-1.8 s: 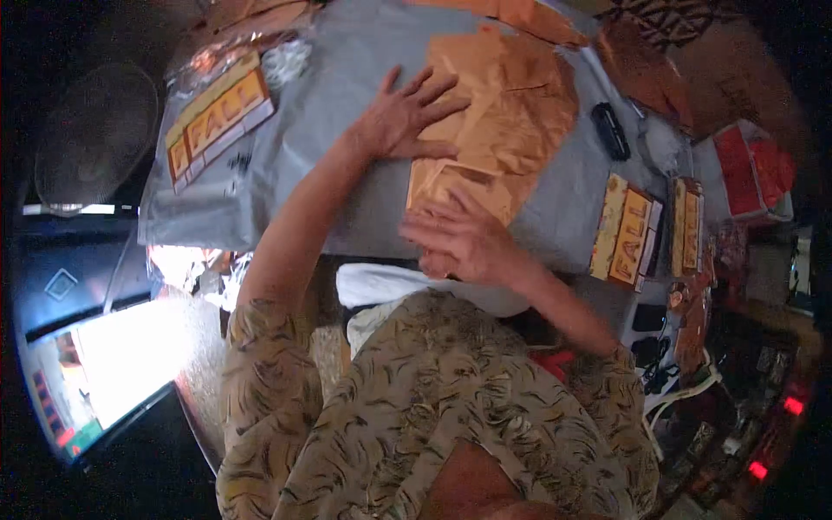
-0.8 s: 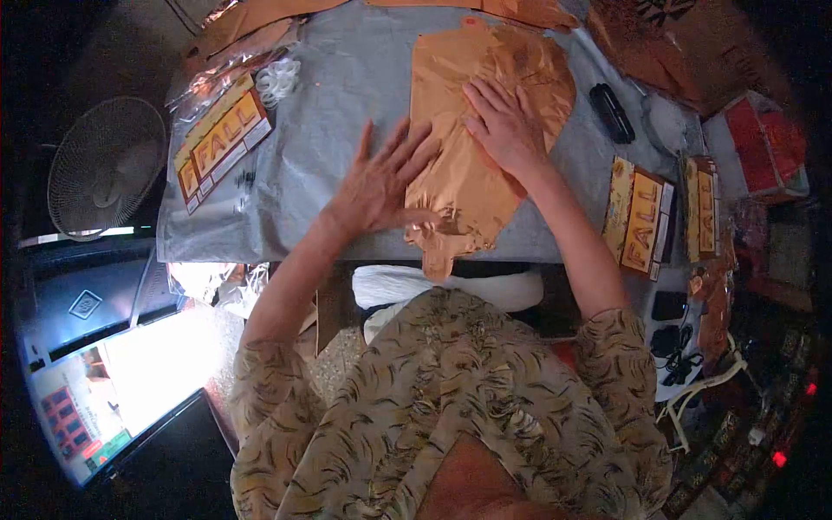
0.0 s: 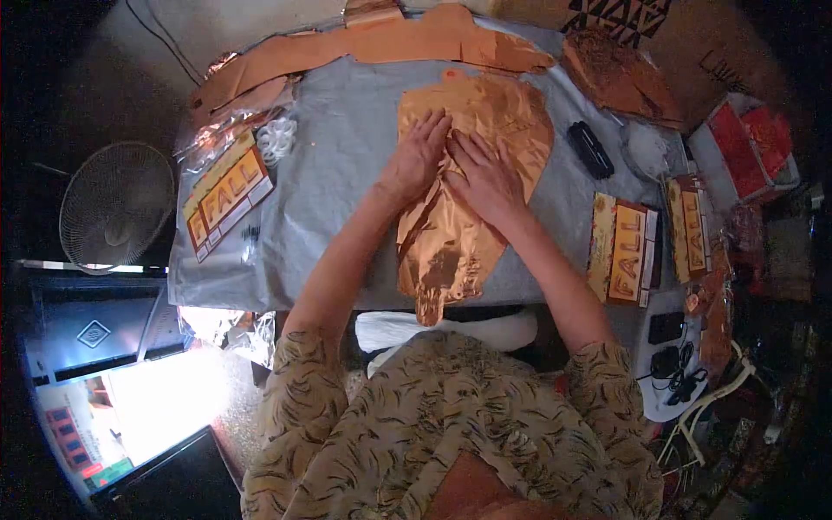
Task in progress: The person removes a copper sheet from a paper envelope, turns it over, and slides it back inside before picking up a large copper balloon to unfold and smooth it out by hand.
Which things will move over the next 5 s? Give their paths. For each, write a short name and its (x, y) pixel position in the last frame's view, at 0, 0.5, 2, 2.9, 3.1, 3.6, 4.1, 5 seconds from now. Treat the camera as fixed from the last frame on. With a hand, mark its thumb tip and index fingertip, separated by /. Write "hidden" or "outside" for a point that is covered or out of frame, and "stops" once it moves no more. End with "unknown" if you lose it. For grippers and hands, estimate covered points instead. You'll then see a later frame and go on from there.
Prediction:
left hand: (441, 151)/(447, 117) (449, 152)/(446, 122) (455, 157)/(464, 131) (455, 154)/(466, 131) (454, 155)/(453, 129) (438, 141)/(431, 114) (458, 164)/(469, 138) (454, 157)/(463, 139)
right hand: (449, 174)/(454, 140) (497, 130)/(508, 117) (491, 148)/(485, 120) (484, 149)/(472, 124) (484, 150)/(473, 126) (482, 150)/(474, 125) (485, 148)/(477, 127) (469, 90)/(465, 72)

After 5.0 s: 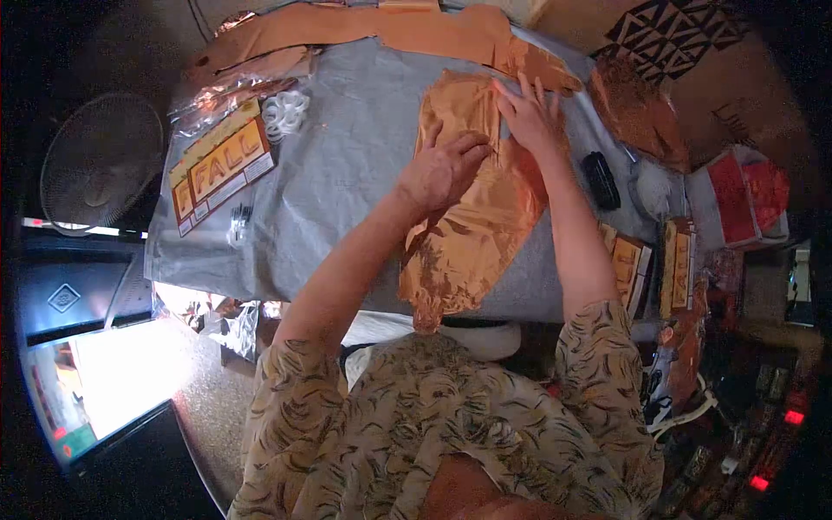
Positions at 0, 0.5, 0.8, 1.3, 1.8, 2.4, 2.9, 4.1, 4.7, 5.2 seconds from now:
large copper foil balloon: (478, 195) (478, 195) (478, 194) (477, 198) (478, 194) (476, 205) (475, 204) (454, 204) stops
left hand: (475, 167)/(486, 150) (473, 170)/(486, 150) (475, 168)/(488, 150) (476, 167)/(488, 149) (476, 168)/(489, 151) (478, 168)/(492, 151) (474, 168)/(490, 151) (473, 167)/(486, 151) (471, 170)/(471, 159) (460, 171)/(472, 147)

